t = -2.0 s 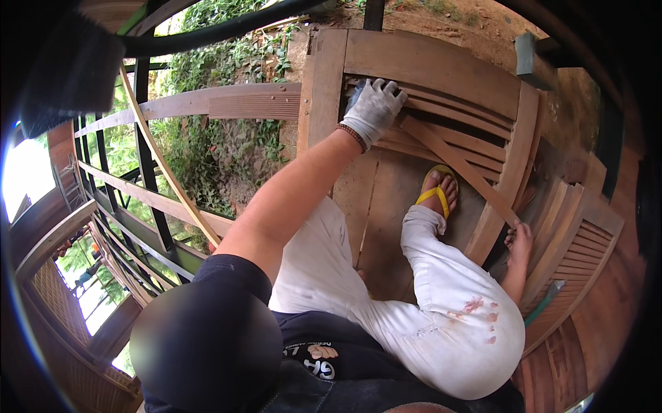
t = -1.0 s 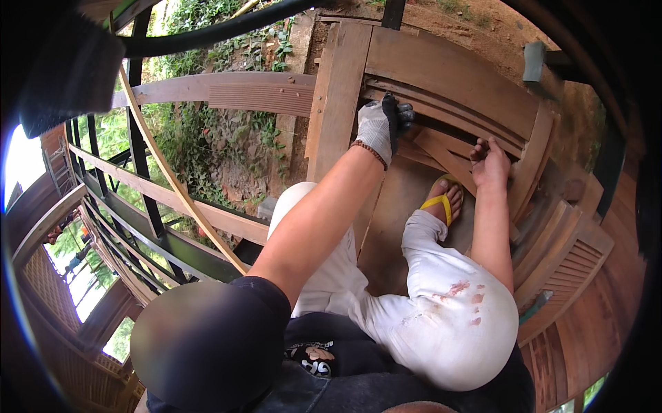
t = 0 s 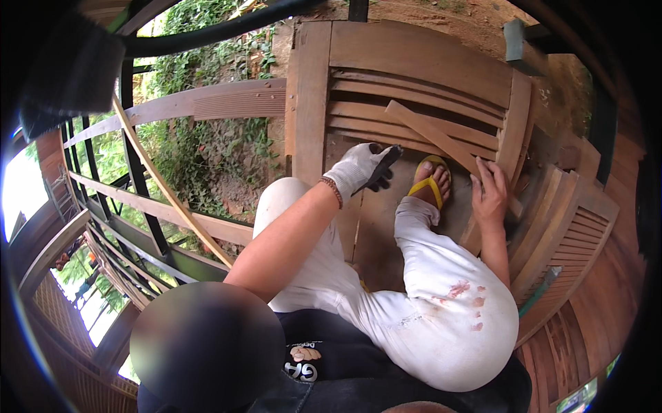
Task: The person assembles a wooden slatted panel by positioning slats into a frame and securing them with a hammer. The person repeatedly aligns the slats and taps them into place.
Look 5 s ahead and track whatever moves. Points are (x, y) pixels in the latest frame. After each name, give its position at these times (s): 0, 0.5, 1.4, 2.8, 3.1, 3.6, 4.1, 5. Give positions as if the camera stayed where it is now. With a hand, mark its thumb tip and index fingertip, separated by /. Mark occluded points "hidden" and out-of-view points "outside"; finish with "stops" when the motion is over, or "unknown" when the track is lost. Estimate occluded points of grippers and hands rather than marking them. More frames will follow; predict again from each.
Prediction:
thin wooden slat: (450, 146) (416, 124) (413, 115) (420, 116) (419, 123) (414, 121) stops
left hand: (394, 144)/(390, 157) (366, 108)/(375, 118) (358, 102)/(365, 108) (417, 130)/(426, 108) (430, 137)/(442, 118) (441, 142)/(451, 122) (434, 141)/(444, 120) (457, 148)/(460, 128)
right hand: (472, 178)/(476, 159) (444, 145)/(441, 125) (438, 131)/(432, 111) (486, 138)/(482, 139) (482, 144)/(477, 147) (492, 147)/(480, 147) (486, 144)/(477, 146) (485, 144)/(473, 149)

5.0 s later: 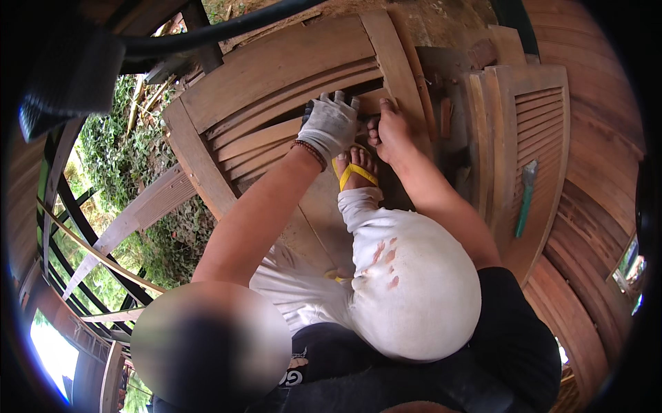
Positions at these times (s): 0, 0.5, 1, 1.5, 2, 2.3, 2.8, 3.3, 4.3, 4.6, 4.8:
left hand: (355, 123)/(348, 102) (358, 121)/(342, 99) (359, 115)/(340, 100) (356, 113)/(338, 99) (354, 111)/(335, 98) (353, 111)/(334, 96) (343, 119)/(336, 98) (335, 119)/(346, 94) (351, 111)/(344, 89) stops
right hand: (383, 100)/(373, 113) (382, 100)/(372, 114) (379, 99)/(368, 112) (378, 96)/(366, 107) (375, 95)/(366, 103) (374, 93)/(365, 98) (373, 91)/(366, 106) (373, 91)/(364, 98) (370, 95)/(364, 106) stops

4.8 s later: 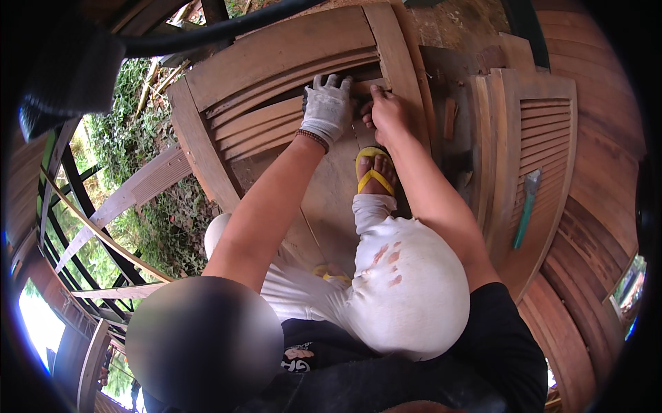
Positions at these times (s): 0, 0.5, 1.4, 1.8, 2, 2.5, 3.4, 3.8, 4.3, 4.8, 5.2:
left hand: (350, 102)/(347, 79) (360, 88)/(356, 72) (357, 97)/(348, 75) (358, 95)/(346, 75) (358, 95)/(346, 75) (359, 93)/(349, 71) (358, 88)/(349, 68) (349, 90)/(347, 72) stops
right hand: (373, 87)/(364, 97) (374, 87)/(366, 96) (378, 94)/(386, 89) (388, 91)/(382, 76) (387, 90)/(381, 77) (388, 85)/(381, 70) (386, 84)/(383, 70) (387, 84)/(381, 71) (389, 83)/(388, 67) (381, 84)/(367, 67) (381, 83)/(368, 71)

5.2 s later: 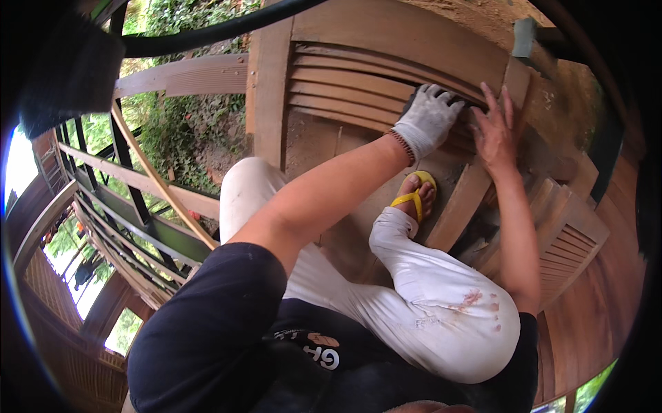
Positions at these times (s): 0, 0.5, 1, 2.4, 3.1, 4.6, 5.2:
thin wooden slat: (385, 88) (387, 93) (389, 87) (399, 98) (399, 91) (404, 88) (404, 88)
left hand: (447, 119)/(458, 103) (448, 125)/(461, 109) (452, 129)/(464, 112) (395, 106)/(400, 88) (400, 90)/(404, 75) (280, 56)/(251, 38) (351, 102)/(362, 105)
right hand: (476, 128)/(473, 110) (477, 131)/(476, 113) (480, 133)/(478, 116) (458, 124)/(453, 119) (459, 101)/(452, 103) (481, 204)/(483, 204) (449, 169)/(438, 165)

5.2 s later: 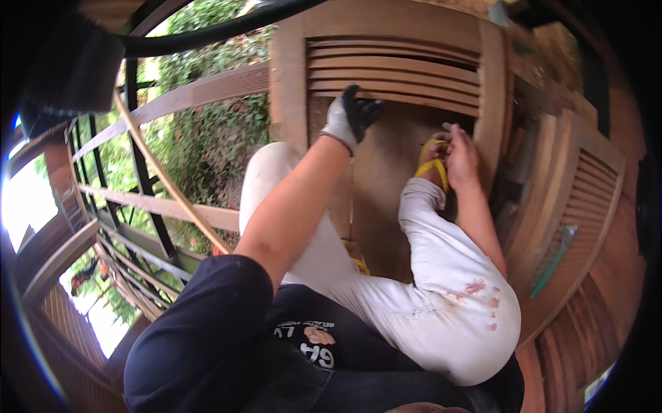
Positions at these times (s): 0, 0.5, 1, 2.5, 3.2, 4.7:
left hand: (355, 88)/(366, 93) (357, 100)/(367, 96) (343, 112)/(351, 101) (335, 113)/(345, 102) (350, 113)/(355, 111) (299, 60)/(279, 48)
right hand: (457, 129)/(446, 130) (464, 110)/(457, 111) (462, 110)/(455, 111) (469, 111)/(457, 109) (464, 112)/(455, 112) (409, 305)/(408, 305)

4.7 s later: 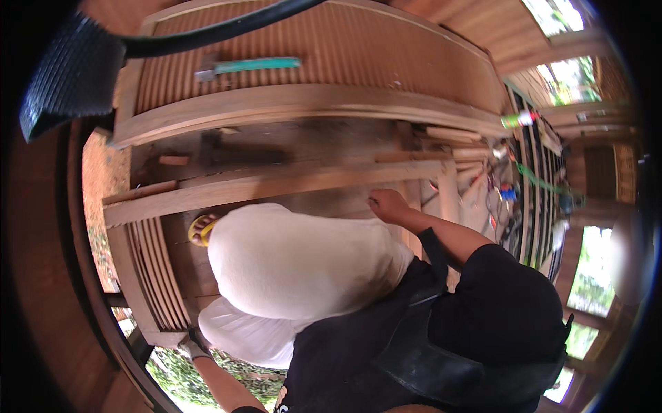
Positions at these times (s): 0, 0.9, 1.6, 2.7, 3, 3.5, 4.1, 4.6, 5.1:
thin wooden slat: hidden hidden hidden (187, 120) (178, 239) (200, 261) stops
left hand: (182, 325)/(179, 335) (206, 320)/(207, 326) (224, 294)/(207, 305) (227, 288)/(229, 283) (201, 286)/(201, 277) (207, 309)/(206, 304) stops
right hand: (367, 200)/(371, 199) (415, 144)/(414, 139) (428, 113)/(429, 104) (161, 109)/(156, 104) (153, 162)/(155, 157) (185, 202)/(189, 198) (189, 204)/(191, 205) (192, 212)/(196, 216) (187, 214)/(191, 220)

